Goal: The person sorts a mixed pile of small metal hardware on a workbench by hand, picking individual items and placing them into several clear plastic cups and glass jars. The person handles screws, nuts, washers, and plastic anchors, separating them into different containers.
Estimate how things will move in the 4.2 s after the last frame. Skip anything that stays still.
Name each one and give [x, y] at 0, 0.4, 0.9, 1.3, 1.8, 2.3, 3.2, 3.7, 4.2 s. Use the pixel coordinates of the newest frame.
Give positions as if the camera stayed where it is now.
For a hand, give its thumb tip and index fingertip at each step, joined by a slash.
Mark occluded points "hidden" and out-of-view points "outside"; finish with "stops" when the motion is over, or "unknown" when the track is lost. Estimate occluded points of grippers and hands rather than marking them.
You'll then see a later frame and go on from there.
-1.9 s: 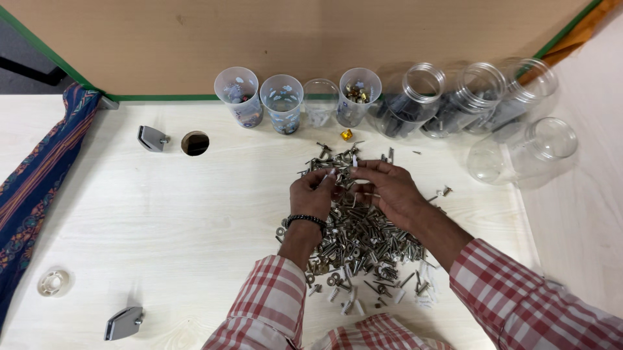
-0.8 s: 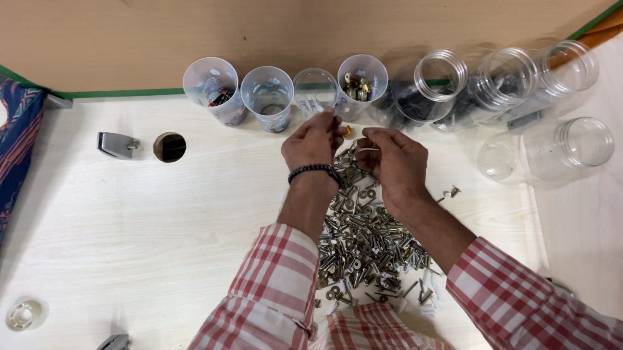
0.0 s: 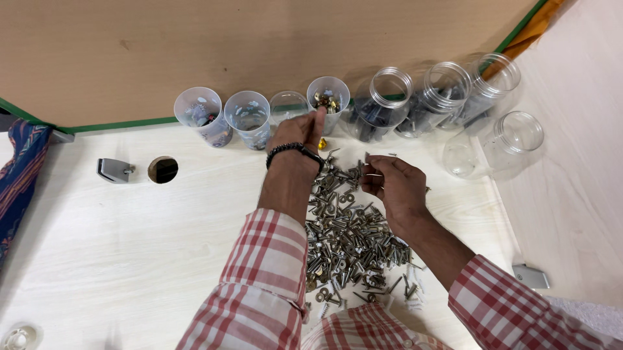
white plastic wall anchor: hidden hidden hidden hidden hidden hidden [313, 178] [289, 113] [278, 99]
white plastic wall anchor: hidden hidden hidden hidden hidden [406, 280] [325, 181] [300, 124] [295, 105]
left hand: [307, 110]/[313, 109] [381, 199]/[381, 194] [406, 313]/[404, 300] [394, 320]/[401, 300] [402, 319]/[392, 298] [392, 288]/[375, 284] [315, 185]/[309, 189] [291, 120]/[283, 125] [283, 98]/[273, 100]
right hand: [378, 163]/[368, 162] [405, 198]/[397, 197] [427, 274]/[422, 271] [426, 337]/[436, 306] [416, 317]/[423, 305] [400, 289]/[403, 282] [331, 190]/[327, 184] [306, 129]/[304, 125] [302, 109]/[298, 105]

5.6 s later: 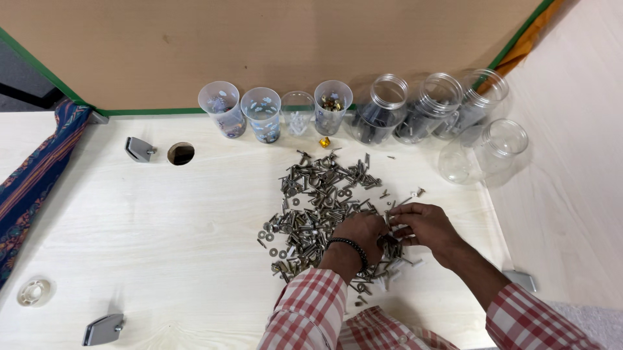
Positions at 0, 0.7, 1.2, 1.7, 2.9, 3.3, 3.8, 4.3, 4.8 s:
white plastic wall anchor: hidden hidden hidden [398, 227] [306, 104] [289, 101] hidden hidden hidden
left hand: [376, 249]/[381, 235] [395, 277]/[394, 258] [398, 271]/[395, 252] [395, 244]/[384, 249] [293, 96]/[287, 101] [287, 126]/[291, 138] [324, 172]/[319, 172] [367, 243]/[364, 229] [373, 276]/[381, 263]
right hand: [398, 218]/[392, 216] [427, 275]/[427, 263] [423, 266]/[427, 259] [399, 234]/[406, 232] [307, 111]/[309, 112] [300, 104]/[300, 101] [344, 164]/[341, 163] [381, 210]/[377, 206] [409, 259]/[405, 248]

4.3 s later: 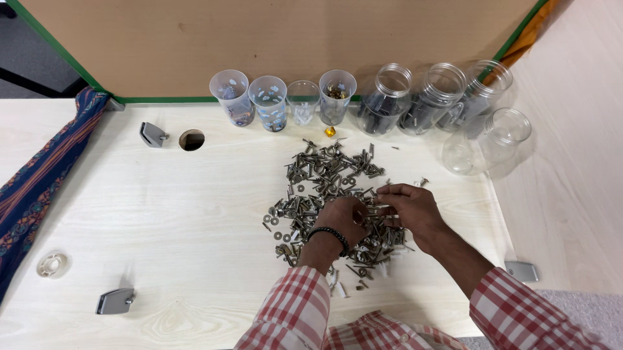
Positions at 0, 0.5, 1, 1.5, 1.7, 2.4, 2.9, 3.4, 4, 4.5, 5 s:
white plastic wall anchor: hidden hidden hidden hidden [386, 224] [327, 138] [289, 89] hidden hidden hidden hidden
white plastic wall anchor: hidden hidden hidden hidden hidden [308, 141] [287, 112] hidden hidden hidden hidden
left hand: [366, 230]/[364, 217] [371, 265]/[380, 253] [379, 266]/[390, 255] [383, 259]/[379, 246] [369, 230]/[362, 227] [314, 144]/[312, 147] [293, 113]/[291, 123] [303, 89]/[306, 98] [354, 173]/[347, 173] [377, 250]/[386, 251] [379, 256]/[381, 253]
right hand: [382, 199]/[378, 195] [408, 249]/[405, 239] [404, 263]/[411, 253] [398, 247]/[401, 242] [384, 228]/[387, 224] [336, 142]/[331, 139] [306, 88]/[303, 84] [341, 128]/[336, 127] [380, 158]/[374, 158] [394, 225]/[389, 222] [398, 260]/[405, 255]

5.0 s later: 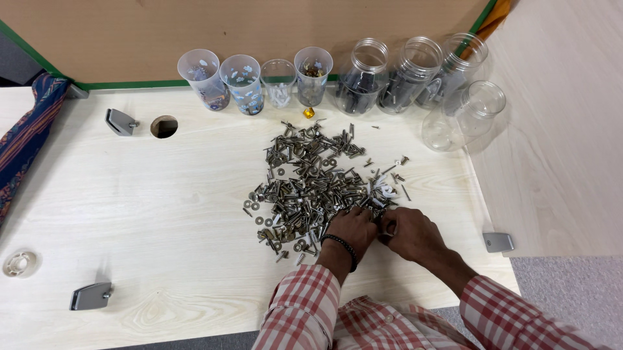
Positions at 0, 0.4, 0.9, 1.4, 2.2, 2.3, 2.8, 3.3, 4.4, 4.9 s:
white plastic wall anchor: hidden [367, 207] [314, 155] [276, 79] hidden hidden hidden hidden hidden hidden
white plastic wall anchor: hidden hidden [303, 153] [270, 88] [263, 73] [263, 75] hidden hidden hidden hidden
left hand: [364, 237]/[366, 234] [363, 219]/[357, 214] [303, 155]/[302, 152] [270, 90]/[268, 94] [268, 75]/[264, 77] [271, 83]/[267, 84] [292, 132]/[287, 130] [304, 179]/[297, 175] [299, 236]/[301, 227] [300, 233]/[306, 223]
right hand: [382, 239]/[389, 234] [371, 213]/[376, 210] [320, 155]/[318, 154] [284, 82]/[281, 81] [297, 102]/[292, 98] [301, 106]/[296, 102] [308, 129]/[302, 125] [321, 168]/[315, 166] [312, 241]/[311, 219] [319, 224]/[317, 218]

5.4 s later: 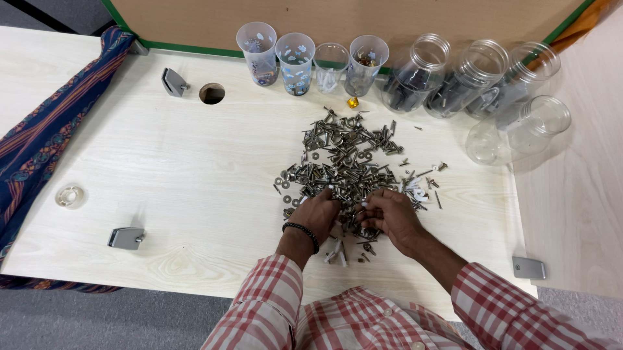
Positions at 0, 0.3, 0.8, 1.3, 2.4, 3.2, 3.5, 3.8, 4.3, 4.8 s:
bunch of white plastic anchors: [364, 204] hidden hidden hidden hidden [391, 213] [394, 222] [386, 212] [366, 162] [358, 84]
bunch of white plastic anchors: hidden hidden hidden hidden hidden hidden hidden hidden [338, 148] [333, 84]
left hand: [331, 214]/[331, 215] [330, 217]/[336, 214] [330, 213]/[325, 208] [322, 224]/[315, 229] [319, 216]/[321, 226] [335, 263]/[322, 240] [336, 247]/[321, 236] [340, 197]/[332, 217] [336, 143]/[334, 138] [327, 56]/[329, 51]
right hand: [369, 204]/[365, 204] [352, 228]/[349, 219] [343, 248]/[338, 244] [349, 217]/[351, 221] [344, 260]/[351, 253] [389, 202]/[379, 204] [384, 204]/[382, 209] [380, 197]/[377, 198] [362, 158]/[362, 152] [361, 67]/[354, 60]

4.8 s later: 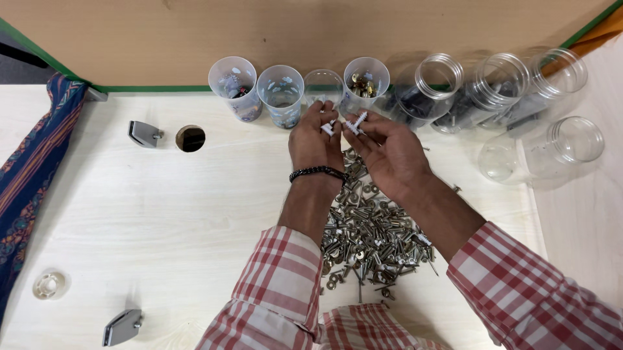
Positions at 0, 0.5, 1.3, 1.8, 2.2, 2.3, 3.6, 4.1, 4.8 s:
bunch of white plastic anchors: [356, 122] [343, 116] [323, 106] stops
bunch of white plastic anchors: [329, 127] [325, 120] [320, 110] stops
left hand: [323, 112]/[322, 100] [318, 79]/[318, 64] [334, 207]/[332, 199] [361, 283]/[355, 242] [362, 277]/[368, 252] [382, 279]/[385, 265] [415, 237]/[426, 222] [419, 223]/[425, 213] [411, 207]/[405, 203]
right hand: [365, 124]/[355, 115] [374, 65]/[341, 75] [402, 189]/[388, 188] [414, 260]/[410, 247] [410, 291]/[412, 275] [410, 288]/[411, 274] [448, 239]/[447, 217] [450, 238]/[447, 218] [439, 228]/[442, 219]

